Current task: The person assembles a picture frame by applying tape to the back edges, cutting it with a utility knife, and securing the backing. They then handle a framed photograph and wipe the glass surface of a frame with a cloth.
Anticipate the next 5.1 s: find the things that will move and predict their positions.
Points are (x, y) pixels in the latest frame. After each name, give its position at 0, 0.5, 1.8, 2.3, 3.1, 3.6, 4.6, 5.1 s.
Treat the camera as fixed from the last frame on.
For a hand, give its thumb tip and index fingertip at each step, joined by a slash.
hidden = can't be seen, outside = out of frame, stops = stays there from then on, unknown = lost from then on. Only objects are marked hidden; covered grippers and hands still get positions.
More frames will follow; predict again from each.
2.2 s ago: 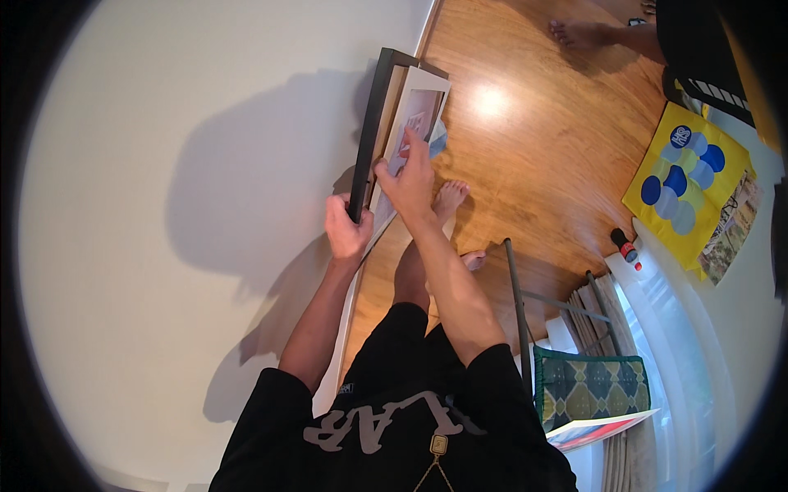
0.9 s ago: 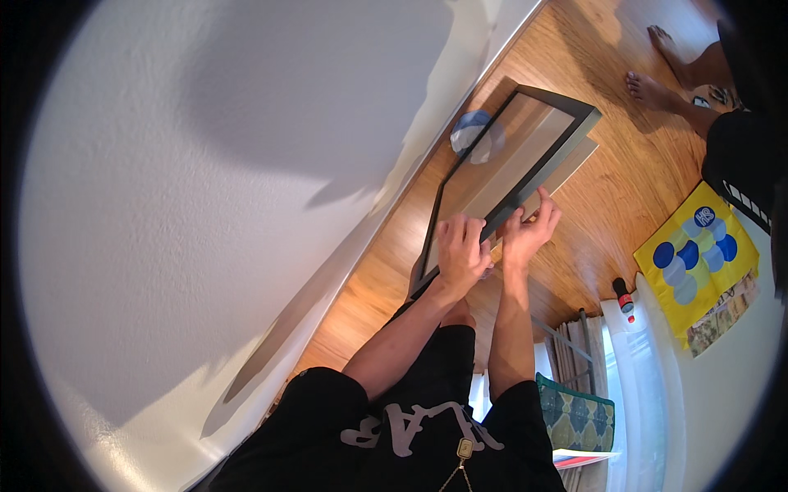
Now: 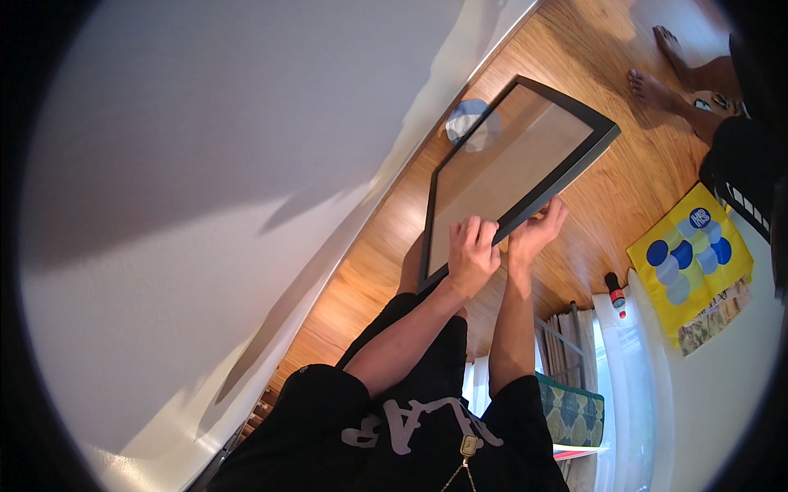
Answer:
black picture frame with glass: (507, 172) (485, 159) (304, 342) (310, 387) hidden outside (375, 436) (383, 436)
plywood backing board: (507, 170) (491, 148) (311, 343) (315, 388) hidden outside (375, 436) (383, 436)
photo print of a person in black: (533, 178) (516, 182) (458, 140) stops
left hand: (492, 244)/(495, 228) (451, 207)/(444, 195) (287, 415)/(269, 426) (285, 437)/(268, 445) unknown
right hand: (522, 199)/(546, 188) (521, 203)/(535, 178) (437, 133)/(454, 103) (418, 231)/(405, 219) (675, 403)/(692, 370) outside (327, 420)/(328, 419) (342, 416)/(343, 414)

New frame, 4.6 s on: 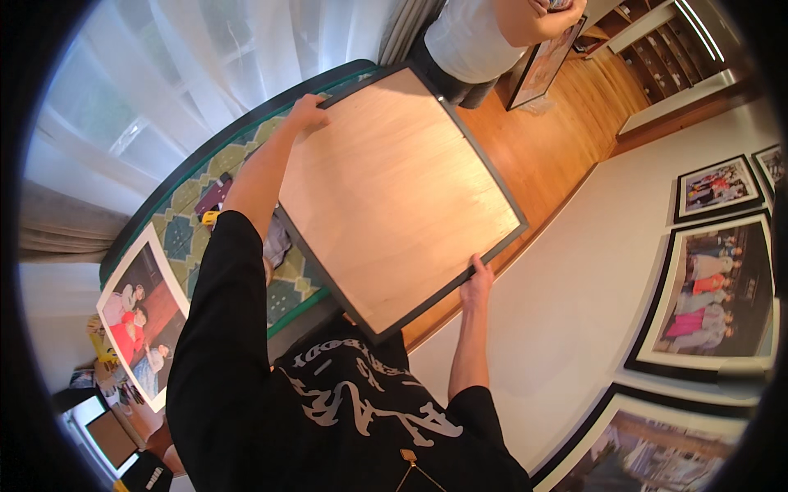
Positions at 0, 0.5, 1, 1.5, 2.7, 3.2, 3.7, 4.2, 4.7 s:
black picture frame with glass: (394, 197) (374, 195) (364, 190) (363, 192) (374, 205) (379, 177) (380, 173) (382, 176) (352, 191)
plywood backing board: (394, 197) (379, 191) (370, 188) (368, 187) (379, 203) (389, 175) (406, 162) (447, 136) (263, 267)
left hand: (324, 123)/(323, 105) (320, 135)/(311, 116) (295, 239)/(277, 242) (293, 235)/(277, 238) (436, 269)/(434, 258) (449, 262)/(420, 236) (497, 182)/(488, 164) (477, 185)/(474, 169) (186, 337)/(167, 349)
right hand: (474, 254)/(475, 250) (447, 245)/(447, 241) (450, 178)/(454, 181) (429, 138)/(430, 131) (473, 189)/(476, 193) (486, 167)/(473, 176) (485, 163)/(474, 179) (468, 189)/(462, 190) (454, 193)/(458, 188)

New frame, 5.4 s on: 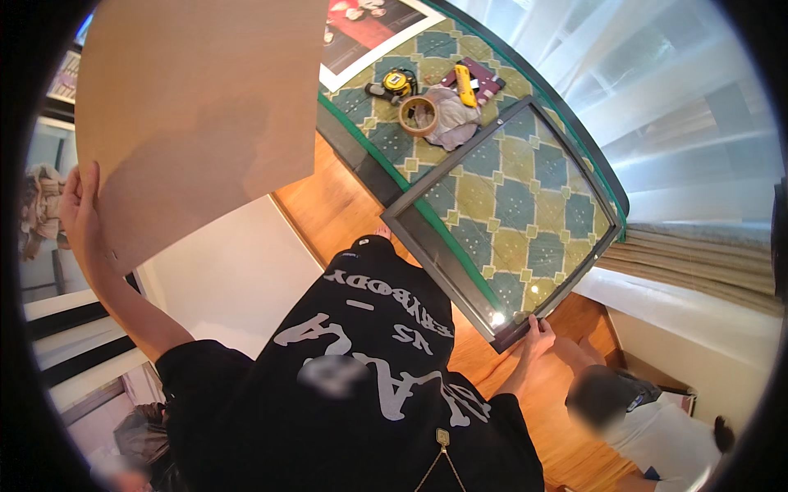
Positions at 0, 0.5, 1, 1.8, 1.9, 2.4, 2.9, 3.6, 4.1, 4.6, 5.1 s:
black picture frame with glass: (507, 219) (522, 223) (564, 254) (536, 228) (519, 211) (519, 211) (517, 206) (512, 212) (507, 219) (512, 214) (513, 216)
plywood backing board: (197, 117) (233, 180) (287, 127) hidden hidden hidden hidden hidden hidden hidden hidden
grey and blue cloth: (452, 118) (452, 118) (452, 118) (452, 118) (452, 118) (461, 67) (552, 214) (547, 208) (477, 240) (513, 305) (519, 296)
left hand: (90, 167)/(95, 160) (199, 204)/(193, 212) (296, 136)/(295, 142) (303, 113)/(295, 114) (307, 113)/(300, 112) (411, 143)/(415, 113) (426, 179)/(424, 162) (437, 170)/(437, 158) (438, 172)/(438, 159) (431, 172)/(431, 157) (426, 170)/(428, 156)
right hand: (534, 315)/(535, 323) (545, 304)/(546, 312) (565, 325)/(564, 328) (550, 251)/(560, 248) (495, 179)/(503, 161) (479, 84)/(483, 75) (539, 216)/(558, 211) (517, 213)/(531, 199) (458, 234)/(482, 239) (508, 299)/(526, 301) (513, 288)/(533, 290)

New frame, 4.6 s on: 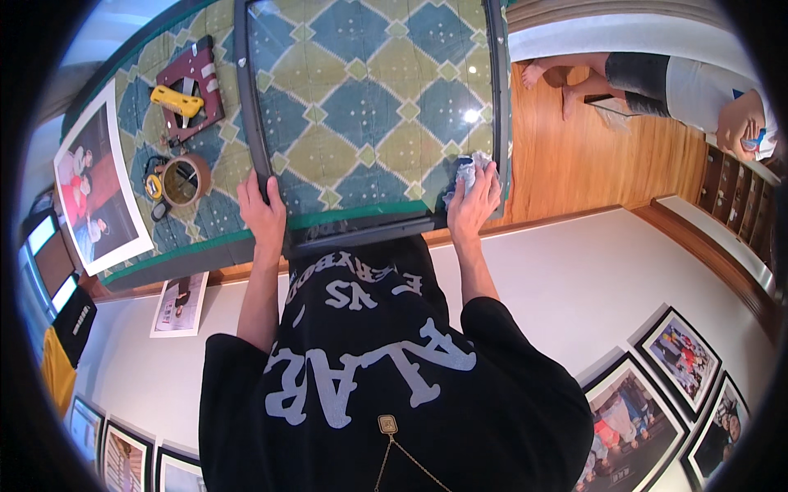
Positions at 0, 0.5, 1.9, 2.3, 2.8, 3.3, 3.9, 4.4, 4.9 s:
black picture frame with glass: (376, 111) (378, 115) (377, 111) (375, 102) (373, 101) (375, 101) (377, 89) stops
grey and blue cloth: (473, 178) (470, 165) (473, 52) (479, 1) (487, 11) (369, 7) (370, 7) (289, 17) (290, 60)
left hand: (271, 179)/(255, 169) (266, 185)/(252, 174) outside outside outside outside outside (246, 20)/outside (243, 21)/outside
right hand: (462, 177)/(481, 162) (456, 163)/(476, 145) (455, 45)/(488, 38) outside/(477, 3) (464, 2)/outside outside/(380, 3) (338, 5)/outside (258, 29)/(268, 7) (278, 89)/(265, 72)

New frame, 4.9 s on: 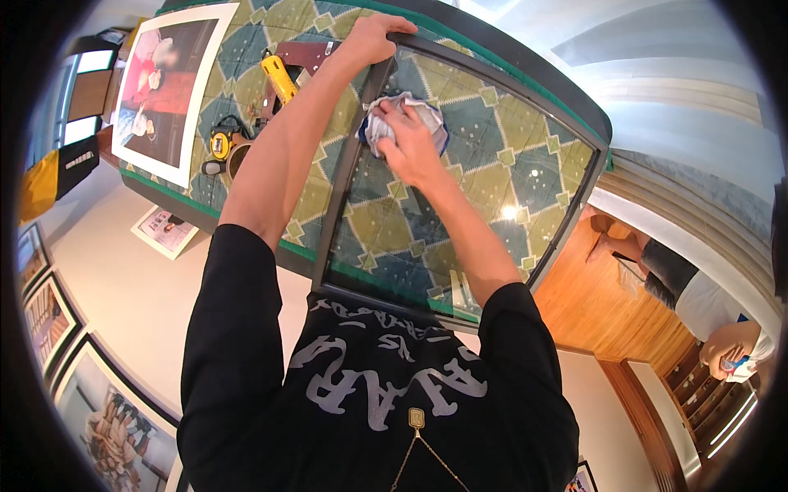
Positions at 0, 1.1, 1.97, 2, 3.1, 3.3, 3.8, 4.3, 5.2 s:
black picture frame with glass: (453, 184) (452, 196) (450, 202) (449, 202) (436, 187) (442, 193) (452, 256) (445, 212) (450, 213)
grey and blue cloth: (405, 125) (363, 246) (428, 291) (433, 293) (459, 298) (486, 312) (459, 306) (448, 124) (489, 296)
left hand: (383, 44)/(411, 29) (344, 185)/(347, 129) (339, 166)/(349, 120) (339, 166)/(347, 119) (322, 136)/(333, 96) (331, 137)/(341, 99) (442, 333)/(456, 299) (448, 136)/(453, 111) (479, 300)/(499, 288)
right hand: (380, 143)/(377, 116) (343, 265)/(337, 238) (411, 310)/(413, 297) (416, 307)/(419, 296) (456, 317)/(437, 290) (469, 329)/(467, 307) (456, 315)/(454, 288) (494, 306)/(503, 300) (489, 303)/(497, 295)

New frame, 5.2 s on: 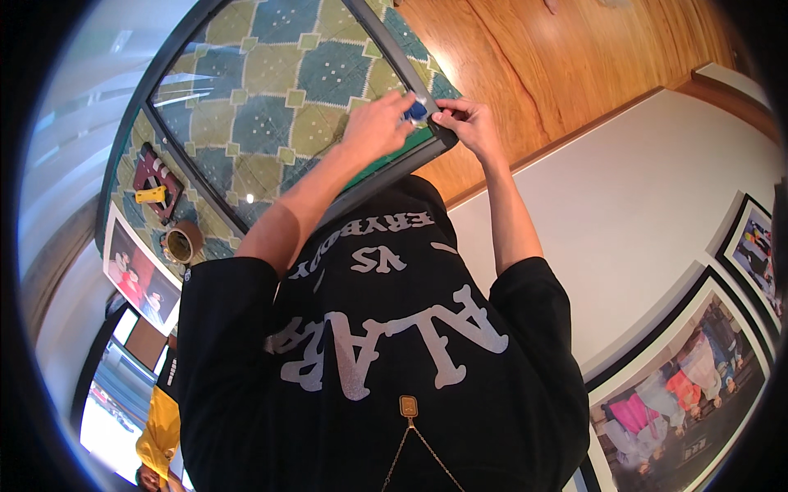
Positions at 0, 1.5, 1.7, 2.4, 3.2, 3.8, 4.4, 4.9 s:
black picture frame with glass: (289, 111) (289, 108) (288, 99) (275, 88) (277, 92) (284, 98) (285, 99) (292, 110)
grey and blue cloth: (414, 112) (376, 170) (316, 150) (335, 9) outside (158, 105) (229, 195) (249, 239)
left hand: (409, 124)/(412, 96) (361, 169)/(379, 166) (314, 162)/(330, 148) (335, 21)/(335, 5) outside/(237, 5) (161, 107)/(151, 105) (233, 205)/(225, 196) (263, 240)/(246, 229)
right hand: (433, 117)/(436, 103) (435, 117)/(437, 105) (434, 118)/(437, 108) (411, 81)/(413, 67) (416, 84)/(419, 69) (420, 80)/(424, 65) (421, 77)/(426, 63) (415, 72)/(421, 58)

